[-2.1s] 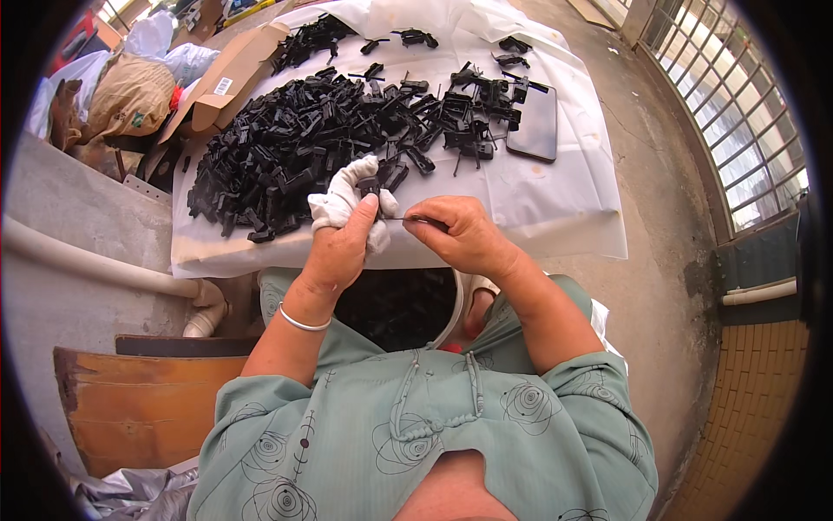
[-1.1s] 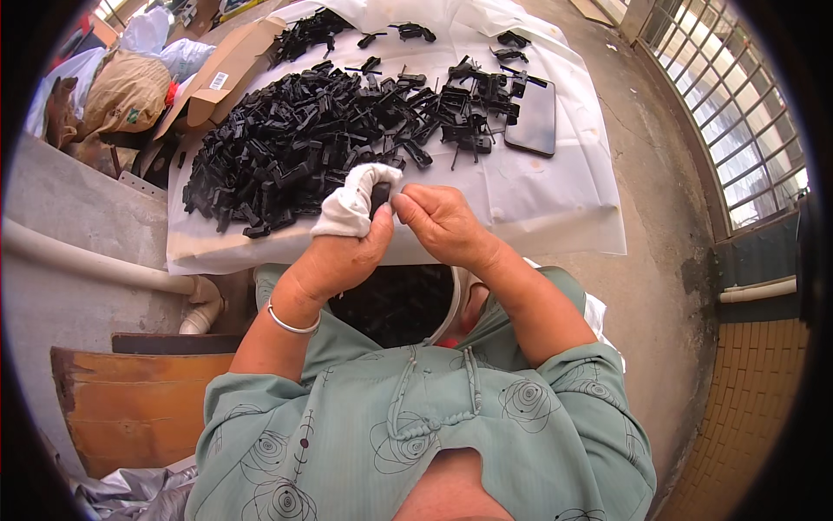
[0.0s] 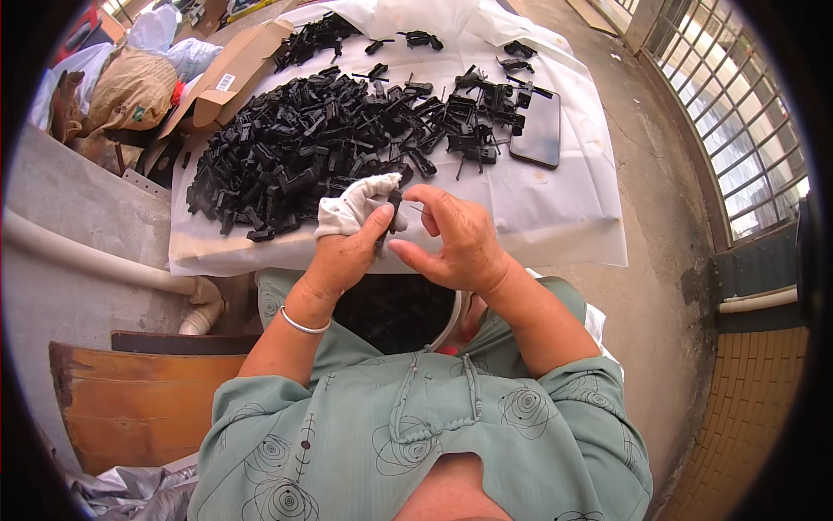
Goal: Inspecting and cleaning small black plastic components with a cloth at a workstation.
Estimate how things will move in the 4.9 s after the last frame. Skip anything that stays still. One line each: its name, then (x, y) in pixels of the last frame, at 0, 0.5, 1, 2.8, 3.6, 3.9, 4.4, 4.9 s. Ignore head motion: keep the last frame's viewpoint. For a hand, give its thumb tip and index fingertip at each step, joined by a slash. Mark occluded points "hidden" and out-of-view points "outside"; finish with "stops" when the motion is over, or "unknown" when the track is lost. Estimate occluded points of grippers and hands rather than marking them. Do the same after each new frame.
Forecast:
small black plastic part: (392, 212) (406, 211) (400, 208) (393, 179) hidden hidden hidden hidden
small black plastic part: (422, 162) (422, 162) (422, 162) (422, 162) (416, 205) (413, 210) (409, 208) (395, 204)
left hand: (390, 207)/(396, 186) (404, 226)/(408, 209) (404, 218)/(401, 190) (342, 151)/(336, 98) (415, 218)/(418, 192) (418, 228)/(426, 202) (414, 218)/(413, 190) (394, 206)/(404, 179)
right hand: (393, 247)/(404, 195) (410, 208)/(420, 223) (408, 210)/(413, 219) (419, 172)/(436, 164) (414, 232)/(418, 211) (423, 204)/(435, 205) (413, 207)/(421, 223) (419, 215)/(421, 209)

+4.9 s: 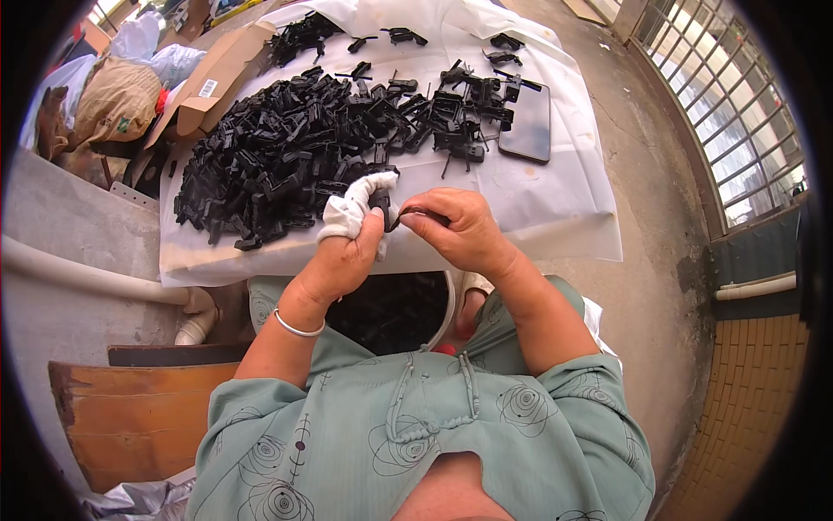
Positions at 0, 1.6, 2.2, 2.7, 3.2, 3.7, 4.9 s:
small black plastic part: hidden (407, 201) (410, 235) (377, 211) (391, 205) (398, 207) (408, 210)
left hand: (381, 210)/(390, 181) (380, 207)/(392, 178) (407, 251)/(410, 228) (387, 206)/(373, 210) (396, 200)/(381, 193) (387, 201)/(388, 195) (399, 219)/(403, 201)
right hand: (407, 218)/(409, 211) (432, 200)/(443, 201) (412, 228)/(416, 229) (403, 235)/(410, 213) (396, 245)/(399, 233) (394, 247)/(394, 235) (398, 240)/(399, 229)

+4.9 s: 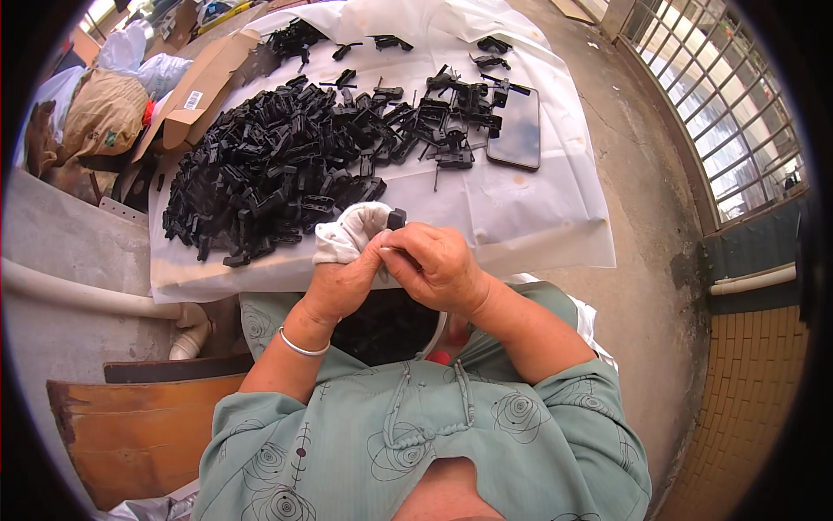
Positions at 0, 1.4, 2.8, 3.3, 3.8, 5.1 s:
small black plastic part: (396, 223) (349, 209) (370, 222) (364, 194) (364, 194) hidden
small black plastic part: (454, 160) (454, 160) (454, 160) (454, 160) (451, 159) (402, 211)
small thin metal blade: hidden (379, 239) (389, 226) (421, 193) hidden hidden
left hand: (387, 232)/(390, 213) (361, 217)/(348, 187) (378, 237)/(389, 212) (339, 192)/(339, 143) (318, 178)/(332, 161) (399, 229)/(400, 199)
right hand: (386, 254)/(386, 243) (388, 245)/(389, 237) (391, 229)/(401, 238) (412, 202)/(430, 209) (436, 181)/(453, 177) (400, 208)/(412, 221)

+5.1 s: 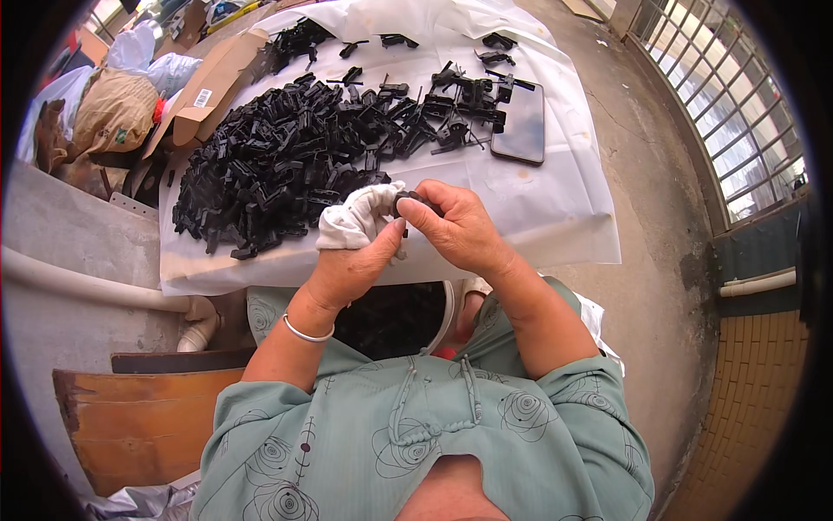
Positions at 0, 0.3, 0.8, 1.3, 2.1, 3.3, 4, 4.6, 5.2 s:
small black plastic part: (405, 204) (394, 207) (367, 193) (382, 214) (381, 209) hidden hidden hidden hidden
small thin metal blade: hidden hidden (401, 220) (415, 207) hidden hidden (417, 213) (397, 224) (420, 198)
left hand: (403, 222)/(405, 194) (399, 220)/(399, 190) (370, 198)/(371, 175) (381, 221)/(399, 193) (380, 217)/(387, 183) (369, 197)/(392, 187) (400, 221)/(401, 206) (390, 212)/(393, 194) (403, 228)/(403, 204)
right hand: (404, 202)/(416, 216) (402, 206)/(413, 221) (409, 224)/(407, 215) (396, 225)/(404, 222) (396, 208)/(408, 218) (419, 222)/(403, 196) (420, 227)/(399, 208) (388, 240)/(389, 223) (401, 210)/(416, 208)

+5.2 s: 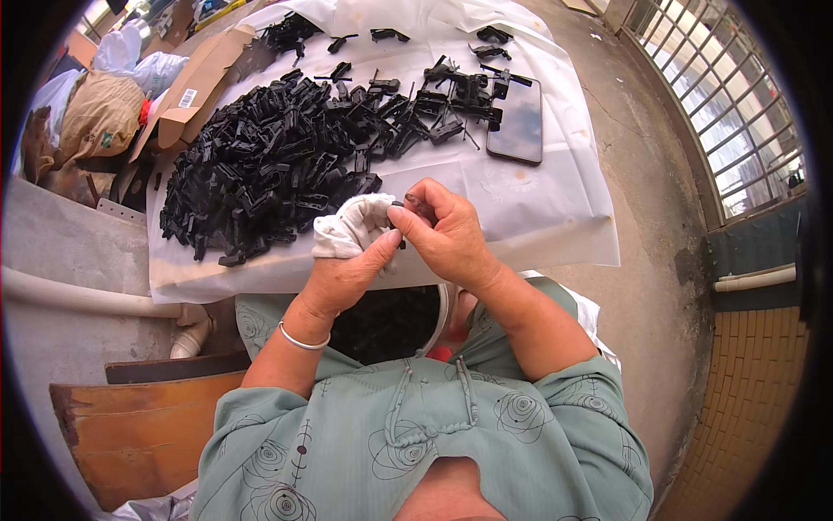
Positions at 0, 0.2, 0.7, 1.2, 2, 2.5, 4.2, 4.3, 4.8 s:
small black plastic part: (396, 219) (396, 221) (386, 214) (386, 216) (373, 220) (371, 222) (364, 195) (360, 193) (368, 189)
small black plastic part: (446, 130) (446, 130) (446, 130) (446, 130) (446, 130) (446, 130) (446, 130) (446, 130) (432, 140)
left hand: (396, 233)/(395, 207) (400, 232)/(399, 206) (386, 228)/(384, 203) (389, 231)/(387, 205) (379, 233)/(374, 204) (373, 233)/(368, 205) (374, 214)/(384, 186) (368, 207)/(378, 174) (345, 186)/(347, 140)
right hand: (393, 213)/(409, 211) (393, 211)/(406, 213) (391, 218)/(404, 224) (391, 219)/(407, 233) (376, 215)/(388, 238) (376, 224)/(386, 245) (422, 167)/(435, 172) (476, 134)/(490, 133) (449, 161)/(460, 164)

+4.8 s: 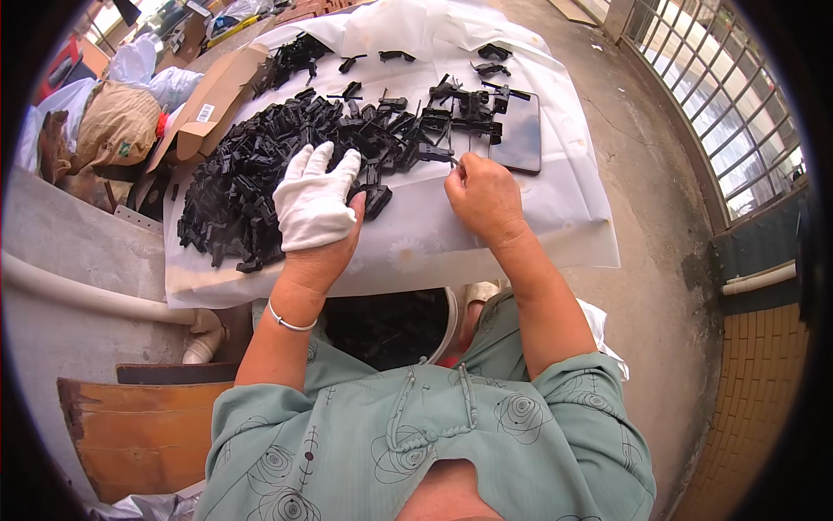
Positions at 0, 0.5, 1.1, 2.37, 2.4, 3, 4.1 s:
small black plastic part: (436, 154) (404, 214) (389, 217) (373, 221) (372, 217) (375, 202) hidden
small black plastic part: hidden hidden hidden hidden hidden (400, 141) (368, 201)
left hand: (355, 198)/(356, 156) (397, 224)/(401, 202) (393, 227)/(390, 196) (381, 233)/(388, 211) (379, 232)/(387, 209) (333, 193)/(324, 159) (369, 220)/(372, 196)
right hand: (453, 174)/(463, 177) (396, 215)/(420, 217) (396, 216)/(403, 230) (385, 222)/(399, 233) (383, 220)/(397, 232) (402, 149)/(412, 147) (373, 207)/(384, 216)

